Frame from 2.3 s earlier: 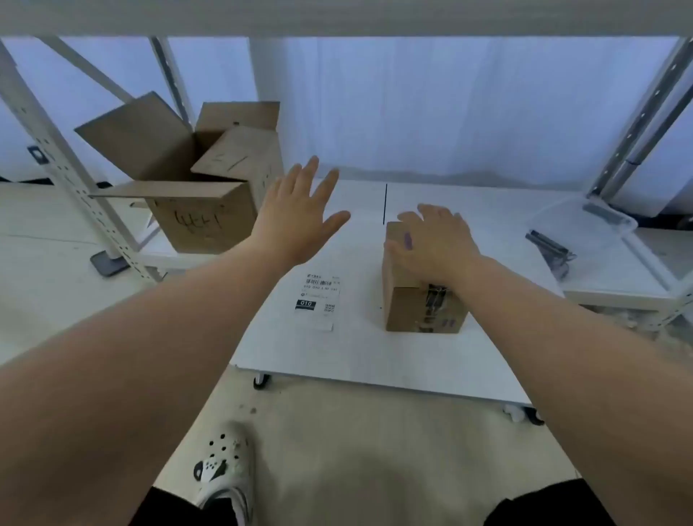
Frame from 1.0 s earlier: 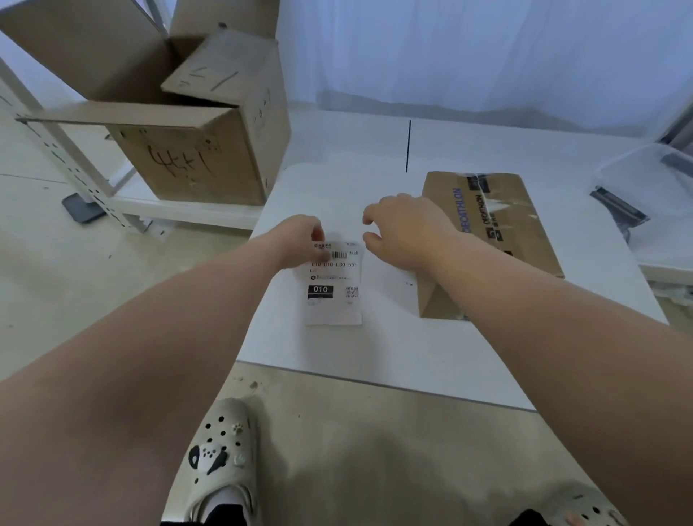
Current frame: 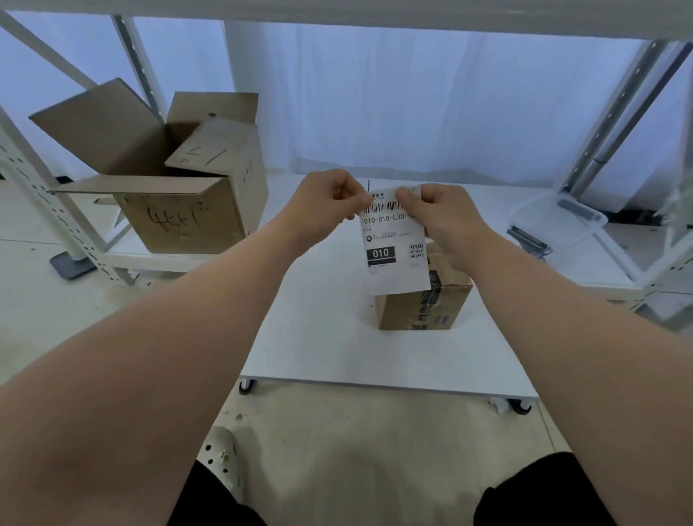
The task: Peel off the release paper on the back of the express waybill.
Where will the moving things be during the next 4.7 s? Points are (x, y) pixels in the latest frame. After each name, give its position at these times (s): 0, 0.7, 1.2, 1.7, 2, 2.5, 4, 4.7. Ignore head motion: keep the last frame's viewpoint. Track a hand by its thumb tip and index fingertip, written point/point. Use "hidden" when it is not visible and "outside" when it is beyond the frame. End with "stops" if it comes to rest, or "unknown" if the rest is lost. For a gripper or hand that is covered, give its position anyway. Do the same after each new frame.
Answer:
white printed express waybill: (394, 242) (397, 267) (390, 271) (395, 263) (408, 266) (399, 256) (385, 246) (380, 240)
left hand: (369, 198)/(364, 201) (375, 228)/(362, 235) (376, 230)/(369, 233) (373, 234)/(373, 232) (381, 225)/(375, 229) (370, 226)/(365, 237) (386, 212)/(386, 218) (385, 214)/(386, 221)
right hand: (395, 192)/(393, 204) (372, 213)/(375, 220) (378, 212)/(383, 224) (386, 217)/(386, 229) (389, 220)/(385, 234) (385, 222)/(401, 222) (387, 208)/(383, 207) (390, 211)/(389, 210)

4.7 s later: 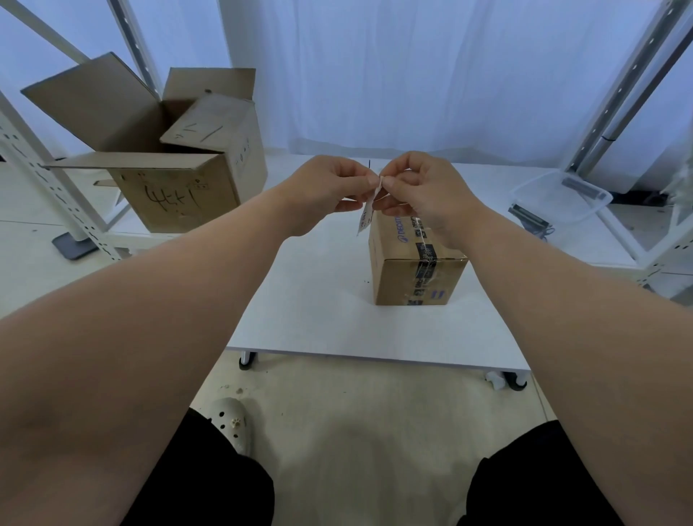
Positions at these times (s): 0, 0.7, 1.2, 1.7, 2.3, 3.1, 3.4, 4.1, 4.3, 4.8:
white printed express waybill: (369, 206) (366, 202) (363, 205) (357, 210) (369, 203) (371, 195) (380, 185) (378, 180) (376, 187) (388, 184)
left hand: (378, 183)/(379, 191) (373, 179)/(374, 190) (375, 172)/(372, 182) (365, 167)/(365, 174) (371, 182)/(366, 191) (373, 168)/(371, 174) (387, 168)/(381, 176) (375, 173)/(373, 181) (371, 166)/(371, 174) (390, 188)/(388, 189)
right hand: (383, 181)/(382, 180) (379, 176)/(377, 170) (376, 168)/(375, 174) (373, 181)/(370, 187) (371, 178)/(367, 181) (381, 177)/(379, 180) (382, 175)/(385, 179) (376, 175)/(379, 180) (374, 177)/(379, 180) (394, 183)/(391, 180)

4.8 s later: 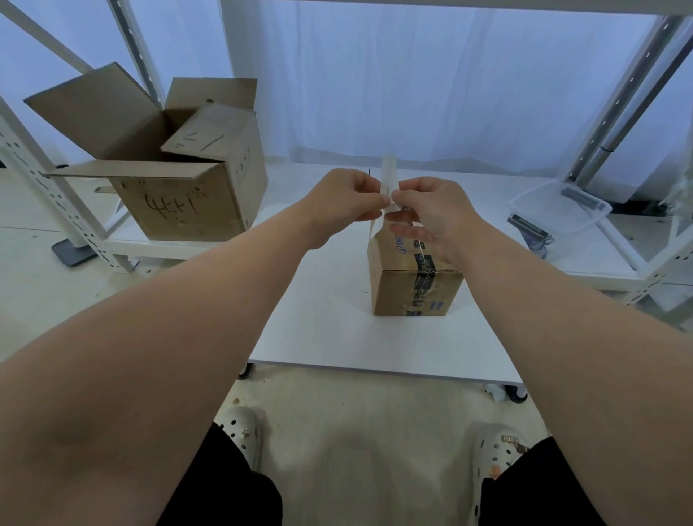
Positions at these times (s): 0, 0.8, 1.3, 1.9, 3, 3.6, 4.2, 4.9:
white printed express waybill: (387, 195) (367, 202) (375, 213) (372, 206) (378, 196) (369, 190) (379, 165) (389, 169)
left hand: (389, 200)/(386, 200) (373, 183)/(364, 167) (380, 168)/(367, 176) (374, 191)/(367, 196) (382, 198)/(379, 202) (378, 192)/(371, 204) (372, 170)/(367, 177) (400, 172)/(387, 174)
right hand: (393, 195)/(389, 192) (381, 180)/(381, 181) (380, 192)/(379, 191) (372, 184)/(373, 190) (382, 192)/(380, 191) (378, 196)/(374, 195) (395, 160)/(394, 186) (390, 172)/(389, 190)

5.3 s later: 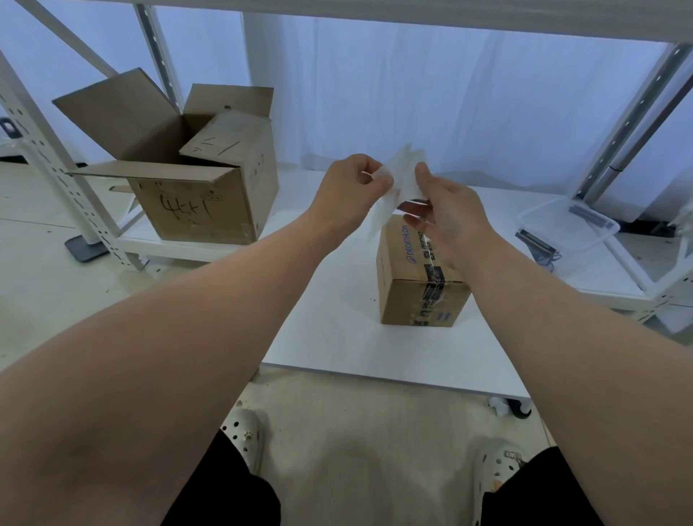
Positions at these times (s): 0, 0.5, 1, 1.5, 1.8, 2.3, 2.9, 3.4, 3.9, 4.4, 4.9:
white printed express waybill: (403, 182) (403, 188) (403, 185) (397, 183) (399, 182) (402, 200) (401, 202) (401, 201) (411, 195) (402, 212) (413, 222)
translucent release paper: (380, 208) (388, 201) (380, 192) (374, 204) (376, 204) (379, 206) (375, 201) (373, 194) (377, 185) (381, 214) (391, 229)
left hand: (389, 176)/(384, 184) (376, 183)/(366, 167) (369, 192)/(376, 196) (390, 182)/(371, 196) (390, 187)/(367, 195) (391, 199)/(373, 202) (376, 197)/(366, 203) (375, 197)/(360, 185) (378, 193)/(373, 193) (389, 208)/(379, 202) (413, 197)/(397, 205)
right hand: (413, 170)/(403, 185) (410, 188)/(412, 192) (406, 195)/(410, 190) (401, 199)/(404, 193) (397, 202)/(396, 190) (398, 198)/(399, 194) (401, 205)/(400, 200) (404, 205)/(404, 201) (415, 199)/(418, 197) (396, 193)/(413, 179) (411, 211)/(404, 203)

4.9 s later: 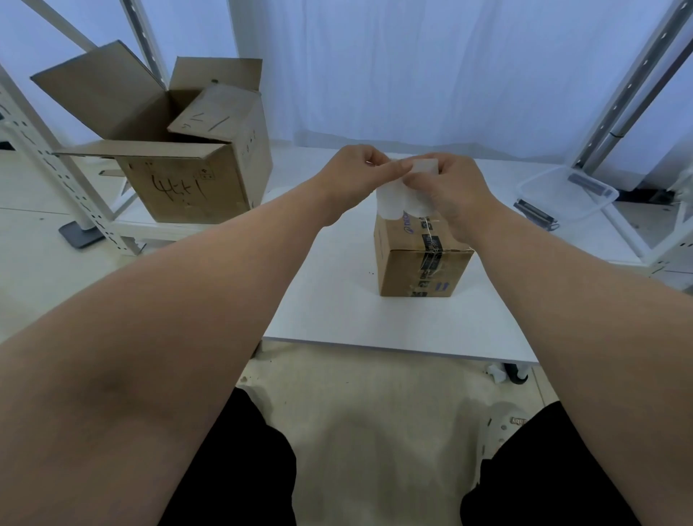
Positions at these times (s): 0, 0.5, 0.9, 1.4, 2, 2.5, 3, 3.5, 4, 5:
white printed express waybill: (409, 190) (411, 181) (404, 197) (403, 173) (410, 163) (388, 154) (412, 158) (417, 149) (436, 125) (444, 133)
translucent release paper: (388, 197) (380, 198) (376, 205) (371, 185) (372, 153) (338, 151) (379, 176) (381, 169) (399, 161) (385, 154)
left hand: (409, 163)/(393, 173) (368, 186)/(362, 184) (389, 180)/(376, 189) (369, 173)/(358, 180) (399, 171)/(385, 159) (349, 148)/(331, 132) (388, 157)/(376, 175) (396, 154)/(386, 169) (414, 147)/(402, 155) (373, 137)/(369, 143)
right hand: (407, 178)/(400, 171) (413, 170)/(414, 160) (394, 178)/(395, 172) (410, 159)/(418, 157) (407, 141)/(407, 145) (390, 160)/(395, 152) (409, 159)/(412, 147) (395, 155)/(392, 150) (434, 154)/(437, 142) (451, 153)/(481, 126)

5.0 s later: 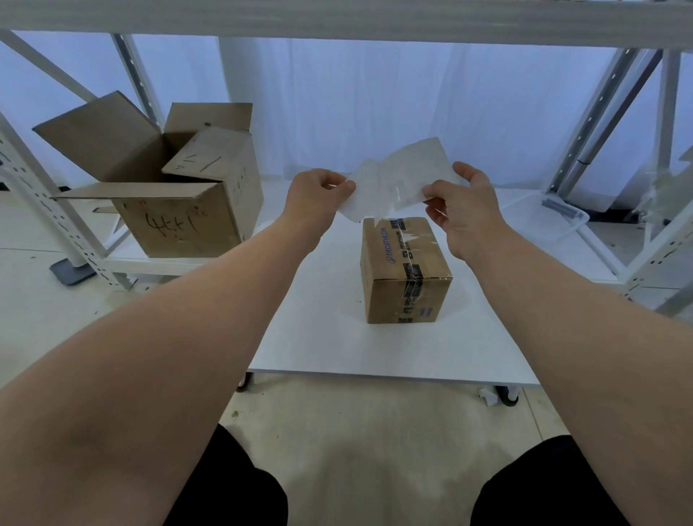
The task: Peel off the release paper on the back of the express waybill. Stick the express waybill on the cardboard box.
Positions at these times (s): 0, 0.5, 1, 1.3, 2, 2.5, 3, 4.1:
white printed express waybill: (416, 174) (409, 194) (435, 165) (415, 170) (375, 190) (380, 195) (430, 181) (472, 202)
translucent release paper: (363, 193) (361, 205) (330, 211) (305, 228) (311, 269) (313, 287) stops
left hand: (351, 179)/(348, 183) (362, 189)/(343, 182) (323, 206)/(309, 197) (303, 221)/(287, 210) (303, 272)/(297, 256) (319, 271)/(308, 249) (402, 267)/(397, 247) (445, 266)/(389, 237)
right hand: (423, 191)/(449, 165) (426, 204)/(455, 182) (444, 181)/(482, 161) (421, 187)/(460, 162) (378, 205)/(420, 187) (384, 206)/(427, 187) (436, 192)/(486, 173) (480, 214)/(531, 187)

